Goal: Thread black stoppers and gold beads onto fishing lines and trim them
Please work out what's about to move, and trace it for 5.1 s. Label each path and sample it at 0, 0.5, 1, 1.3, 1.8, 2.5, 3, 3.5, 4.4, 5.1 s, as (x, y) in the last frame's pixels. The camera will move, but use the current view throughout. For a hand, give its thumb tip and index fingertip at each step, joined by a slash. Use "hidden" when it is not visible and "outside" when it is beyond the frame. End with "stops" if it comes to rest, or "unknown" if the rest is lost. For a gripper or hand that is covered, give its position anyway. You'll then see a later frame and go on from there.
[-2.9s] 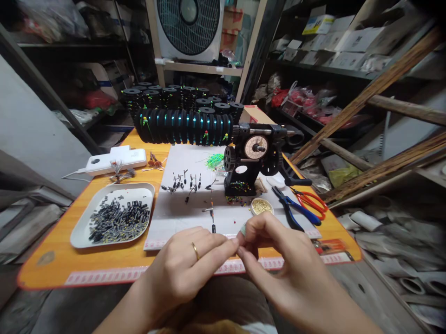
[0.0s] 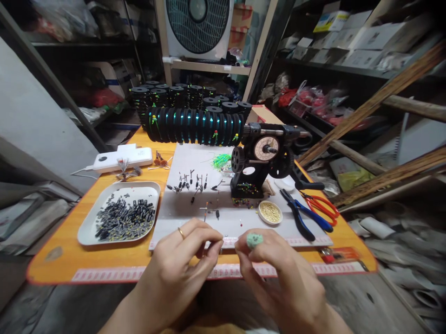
fishing line with black stopper and gold bead: (205, 224) (211, 225) (212, 228) (209, 227) (209, 226) (206, 227) (200, 232) (203, 234) (202, 233) (206, 230)
left hand: (214, 241)/(223, 249) (221, 246)/(234, 248) (218, 244)/(224, 253) (217, 246)/(226, 255) (211, 248)/(221, 259) (209, 248)/(214, 256) (202, 258)/(208, 256) (211, 259)/(221, 267) (208, 258)/(215, 267) (199, 253)/(201, 262)
right hand: (250, 255)/(247, 262) (243, 254)/(249, 266) (239, 247)/(231, 251) (235, 255)/(228, 265) (232, 252)/(225, 261) (228, 252)/(218, 250) (230, 256)/(225, 260) (234, 260)/(231, 271) (223, 257)/(220, 269) (221, 129)/(218, 131)

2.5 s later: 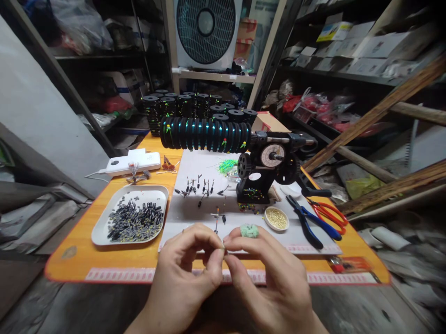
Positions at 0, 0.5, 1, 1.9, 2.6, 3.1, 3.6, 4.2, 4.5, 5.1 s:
fishing line with black stopper and gold bead: (216, 231) (209, 236) (212, 238) (211, 237) (215, 234) (206, 236) (216, 235) (213, 233) (214, 221) (223, 218)
row of black line spools: (205, 135) (205, 135) (205, 135) (205, 135) (205, 135) (202, 135) (208, 125) stops
left hand: (218, 251)/(224, 259) (211, 261)/(217, 259) (220, 263)/(230, 270) (217, 262)/(224, 270) (208, 257)/(211, 264) (208, 259)/(209, 266) (215, 257)/(210, 262) (211, 260)/(212, 263) (204, 256)/(215, 248) (208, 250)/(214, 239)
right hand: (237, 255)/(229, 253) (238, 260)/(234, 263) (243, 264)/(241, 274) (232, 261)/(229, 273) (233, 140)/(228, 141) (209, 112)/(217, 133) (229, 262)/(214, 254) (224, 258)/(219, 262) (228, 247)/(224, 255) (228, 247)/(226, 256)

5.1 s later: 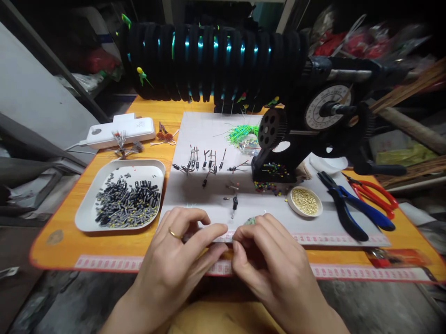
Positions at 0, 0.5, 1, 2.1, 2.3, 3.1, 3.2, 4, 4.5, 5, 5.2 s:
fishing line with black stopper and gold bead: (235, 202) (238, 204) (246, 204) (238, 204) (240, 206) (241, 211) (249, 206) (243, 207) (250, 204) (268, 240) (255, 254)
left hand: (214, 241)/(224, 231) (215, 238)/(227, 237) (219, 232)/(226, 238) (223, 230)/(230, 235) (222, 232)/(230, 235) (223, 231)/(230, 235) (223, 233)/(231, 236) (224, 232)/(228, 236) (222, 234)/(231, 241) (240, 302)/(255, 312) (273, 294)/(283, 297)
right hand: (241, 239)/(238, 250) (242, 239)/(239, 248) (251, 235)/(247, 238) (263, 236)/(260, 239) (265, 236)/(262, 239) (270, 239)/(268, 242) (270, 240)/(269, 243) (270, 242)/(270, 243) (272, 246)/(271, 248) (286, 307)/(280, 310) (292, 330)/(280, 333)

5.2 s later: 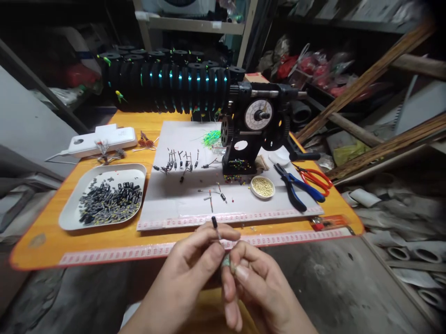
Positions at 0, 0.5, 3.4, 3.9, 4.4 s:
red-handled scissors: (314, 178) (314, 178) hidden (316, 293) (321, 251)
fishing line with black stopper and gold bead: (215, 223) (209, 216) (206, 226) (200, 220) (194, 222)
left hand: (223, 244)/(233, 248) (218, 225)/(230, 234) (212, 243)/(219, 248) (206, 236)/(218, 245) (189, 227)/(213, 223)
right hand: (235, 265)/(232, 275) (234, 274)/(226, 281) unknown

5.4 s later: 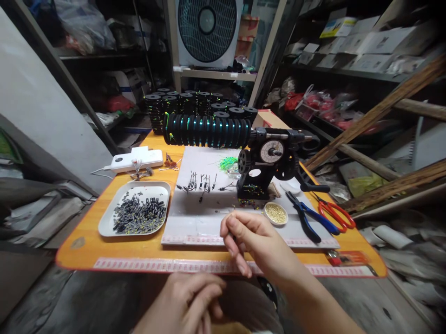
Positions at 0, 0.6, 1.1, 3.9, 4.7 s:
fishing line with black stopper: hidden (224, 186) (208, 224) (208, 218) (208, 223)
right hand: (225, 216)/(223, 236) (227, 220)/(219, 211) (234, 226)/(226, 207) (202, 271)/(199, 289) (207, 297)/(213, 318)

